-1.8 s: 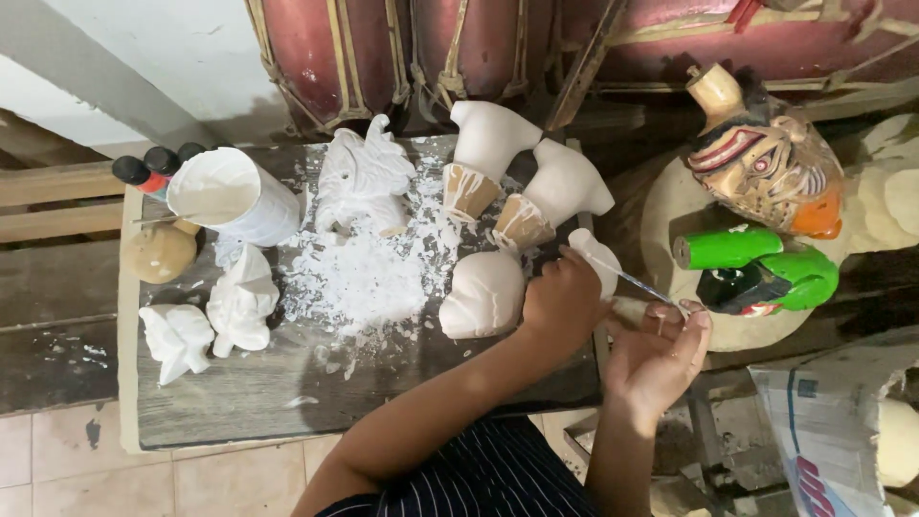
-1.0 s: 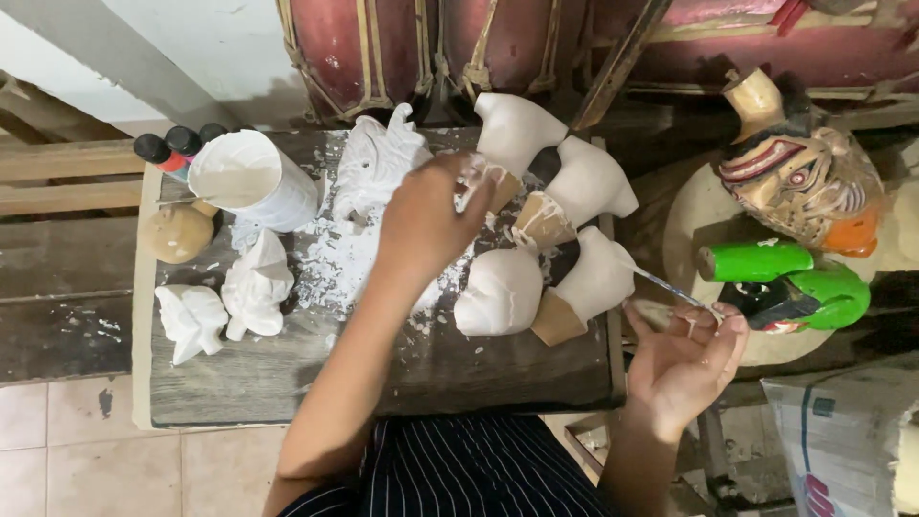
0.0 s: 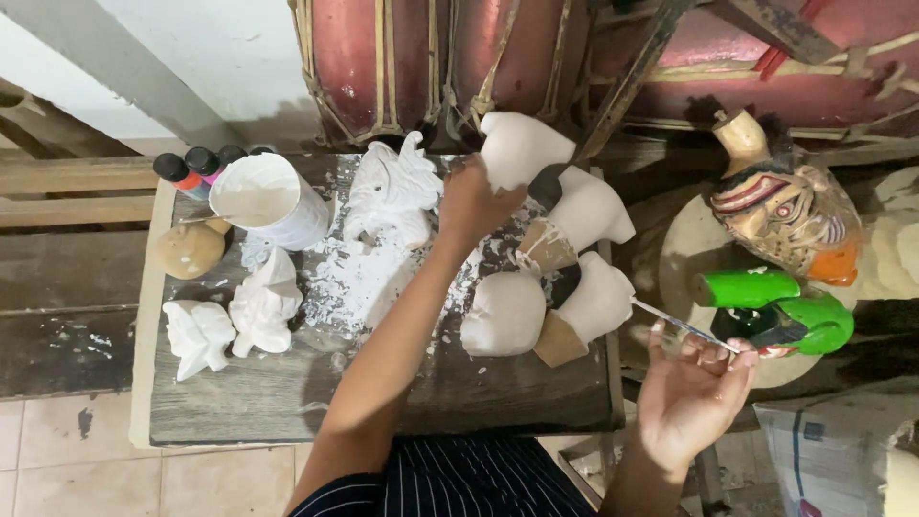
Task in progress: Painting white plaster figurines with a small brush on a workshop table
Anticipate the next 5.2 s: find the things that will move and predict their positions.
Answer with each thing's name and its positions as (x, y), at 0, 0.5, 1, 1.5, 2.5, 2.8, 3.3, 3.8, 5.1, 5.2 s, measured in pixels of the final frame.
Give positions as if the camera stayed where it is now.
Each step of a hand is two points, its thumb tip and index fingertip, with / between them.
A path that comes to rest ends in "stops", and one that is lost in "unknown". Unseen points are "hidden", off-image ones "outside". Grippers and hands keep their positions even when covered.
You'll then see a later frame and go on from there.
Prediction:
white torso figurine with wooden base: (517, 155) (443, 189) (386, 294) (376, 299) (358, 316) (359, 337) (375, 331) (390, 331) (381, 328) (377, 329)
thin paintbrush: (685, 326) (689, 324) (637, 328) (596, 328) (551, 348) (543, 354) (417, 340) (395, 259) (254, 187) (272, 193)
left hand: (523, 188)/(489, 184) (473, 249)/(439, 175) (408, 338)/(339, 243) (404, 330)/(330, 273) (356, 316)/(365, 287) (327, 285)/(363, 281) (353, 294)/(367, 283) (344, 290)/(380, 286) (373, 341)/(370, 293) (367, 337)/(368, 290)
right hand: (750, 358)/(728, 358) (750, 356)/(738, 349) (691, 350)/(679, 347) (652, 353)/(642, 345) (610, 372)/(599, 362) (594, 375)/(588, 369) (485, 327)/(465, 333) (456, 261)/(446, 259) (254, 169)/(252, 175) (270, 180)/(280, 188)

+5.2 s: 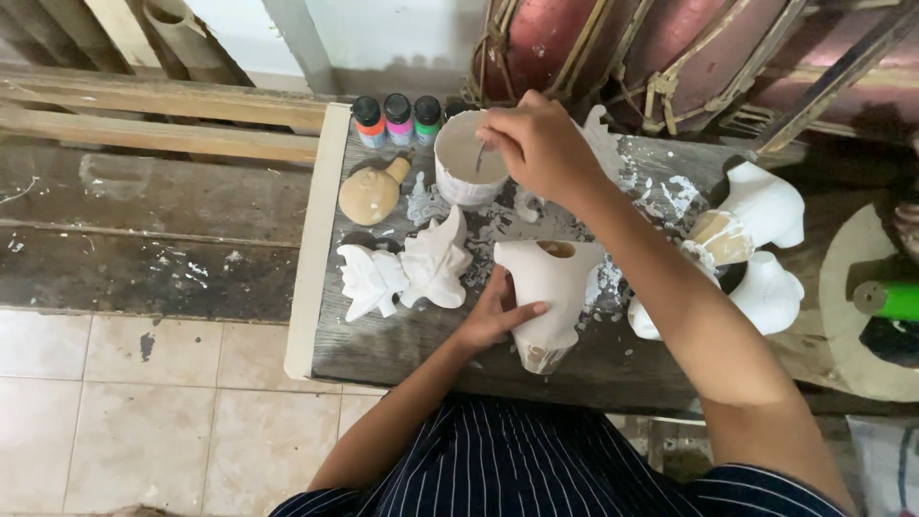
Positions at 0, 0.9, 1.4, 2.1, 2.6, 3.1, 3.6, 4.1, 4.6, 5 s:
thin paintbrush: (482, 151) (629, 281) (624, 255) (622, 254) (625, 269) (621, 299) (619, 271) (616, 263) (614, 304) (617, 269)
left hand: (541, 305)/(529, 259) (515, 279)/(510, 248) (512, 279)/(509, 249) (508, 280)/(504, 249) (500, 288)/(497, 260) (505, 279)/(503, 250) (510, 277)/(506, 245) stops
right hand: (485, 137)/(491, 147) (717, 255)/(688, 266) (708, 232)/(676, 241) (703, 233)/(674, 242) (709, 248)/(678, 258) (704, 282)/(674, 292) (701, 256)/(670, 262) (697, 249)/(669, 255) (693, 292)/(666, 300) (702, 269)/(671, 272)

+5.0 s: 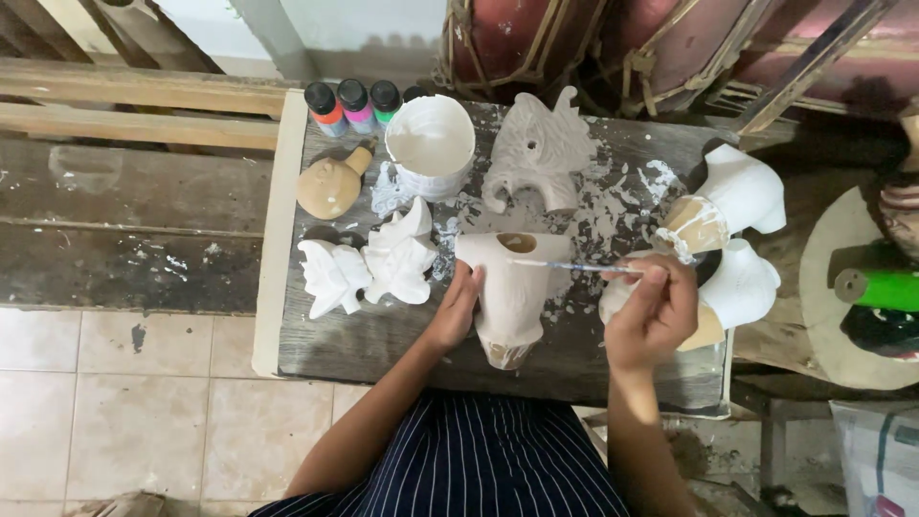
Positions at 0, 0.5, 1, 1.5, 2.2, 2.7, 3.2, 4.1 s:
thin paintbrush: (574, 266) (588, 267) (578, 322) (585, 293) (596, 282) (594, 267) (576, 252) (563, 298)
right hand: (660, 266)/(630, 269) (673, 272)/(641, 275) (665, 327)/(636, 329) (683, 292)/(650, 299) (687, 279)/(654, 285) (686, 259)/(654, 265) (655, 237)/(629, 240) (628, 294)/(605, 297)

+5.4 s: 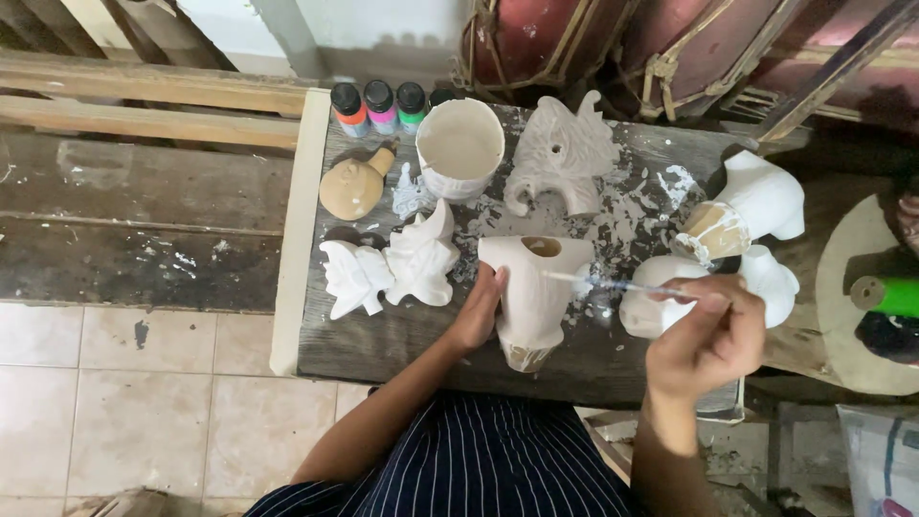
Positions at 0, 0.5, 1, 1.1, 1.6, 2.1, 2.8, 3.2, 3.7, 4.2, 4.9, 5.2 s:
thin paintbrush: (620, 286) (475, 130) (466, 140) (493, 134) (601, 283) (589, 321) (581, 319) (577, 283) (591, 313) (595, 315) (589, 295) (585, 256)
left hand: (504, 267)/(511, 266) (487, 267)/(490, 251) (491, 258)/(517, 248) (491, 257)/(518, 249) (496, 259)/(517, 246) (493, 258)/(508, 238) (491, 264)/(505, 239) stops
right hand: (717, 293)/(699, 285) (495, 110)/(492, 118) (480, 123)/(478, 139) (525, 113)/(513, 123) (687, 282)/(660, 288) (658, 323)/(638, 326) (641, 323)/(625, 321) (637, 290)/(618, 291) (656, 312)/(630, 313) (665, 311)/(639, 316) (654, 292)/(634, 297) (657, 258)/(634, 259)

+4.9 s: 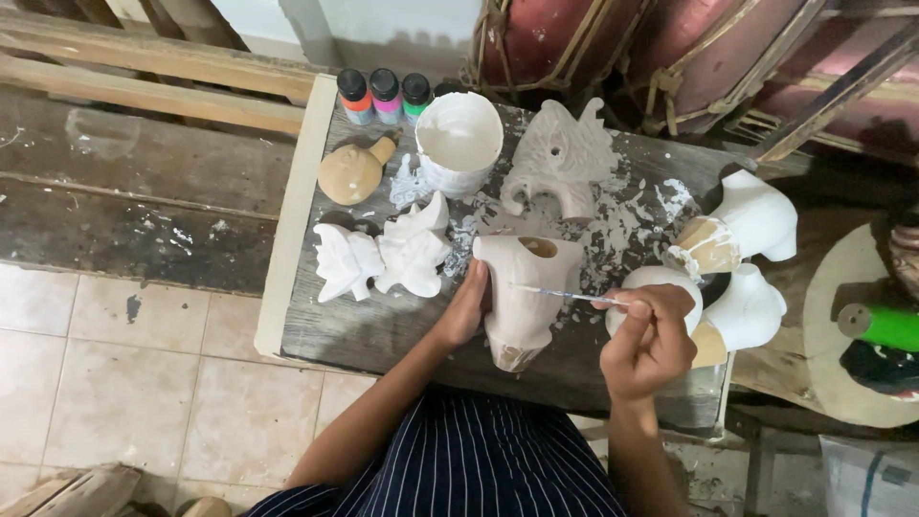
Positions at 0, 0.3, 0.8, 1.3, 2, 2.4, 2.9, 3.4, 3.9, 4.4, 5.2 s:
thin paintbrush: (572, 296) (571, 256) (562, 254) (564, 248) (584, 251) (591, 272) (597, 280) (603, 285) (604, 282) (605, 286) (608, 300)
left hand: (487, 263)/(492, 239) (487, 260)/(492, 234) (486, 260)/(489, 237) (487, 258)/(490, 238) (482, 260)/(488, 238) (488, 263)/(493, 237) (489, 265)/(494, 241) (479, 270)/(487, 249) (481, 259)/(498, 241) (473, 254)/(508, 242) (467, 248)/(493, 244)
right hand: (636, 297)/(616, 301) (640, 263)/(618, 263) (629, 256)/(609, 254) (632, 251)/(610, 251) (658, 257)/(634, 255) (675, 280)/(647, 279) (683, 287)/(652, 289) (689, 296)/(660, 298) (689, 296)/(660, 298) (689, 305)/(662, 303) (690, 324)/(665, 321)

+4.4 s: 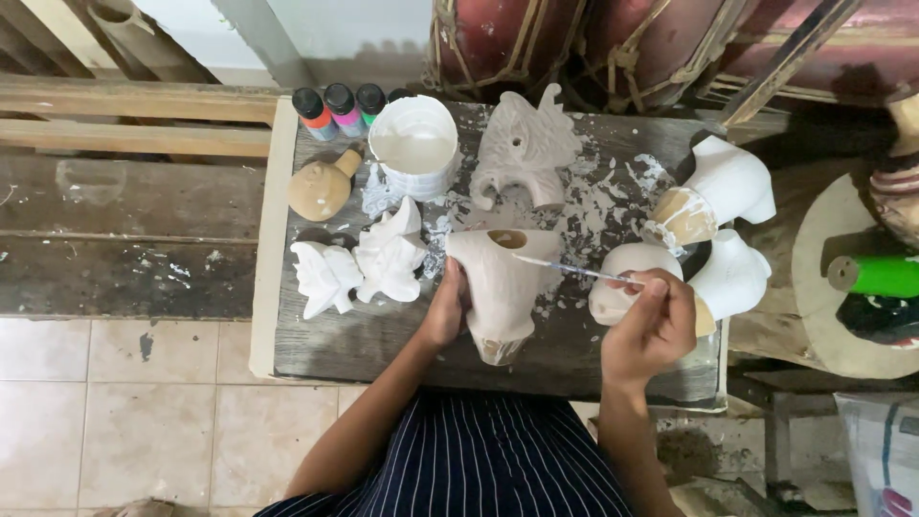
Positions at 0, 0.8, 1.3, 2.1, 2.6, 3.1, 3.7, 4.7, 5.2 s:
thin paintbrush: (577, 270) (582, 284) (575, 313) (536, 302) (527, 327) (534, 289) (536, 205) (450, 116) (574, 285)
right hand: (661, 280)/(635, 280) (664, 299)/(640, 298) (654, 329)/(629, 322) (592, 316)/(578, 310) (585, 347)/(571, 334) (600, 306)/(580, 301) (622, 236)/(600, 221) (473, 87)/(472, 99) (622, 284)/(609, 278)

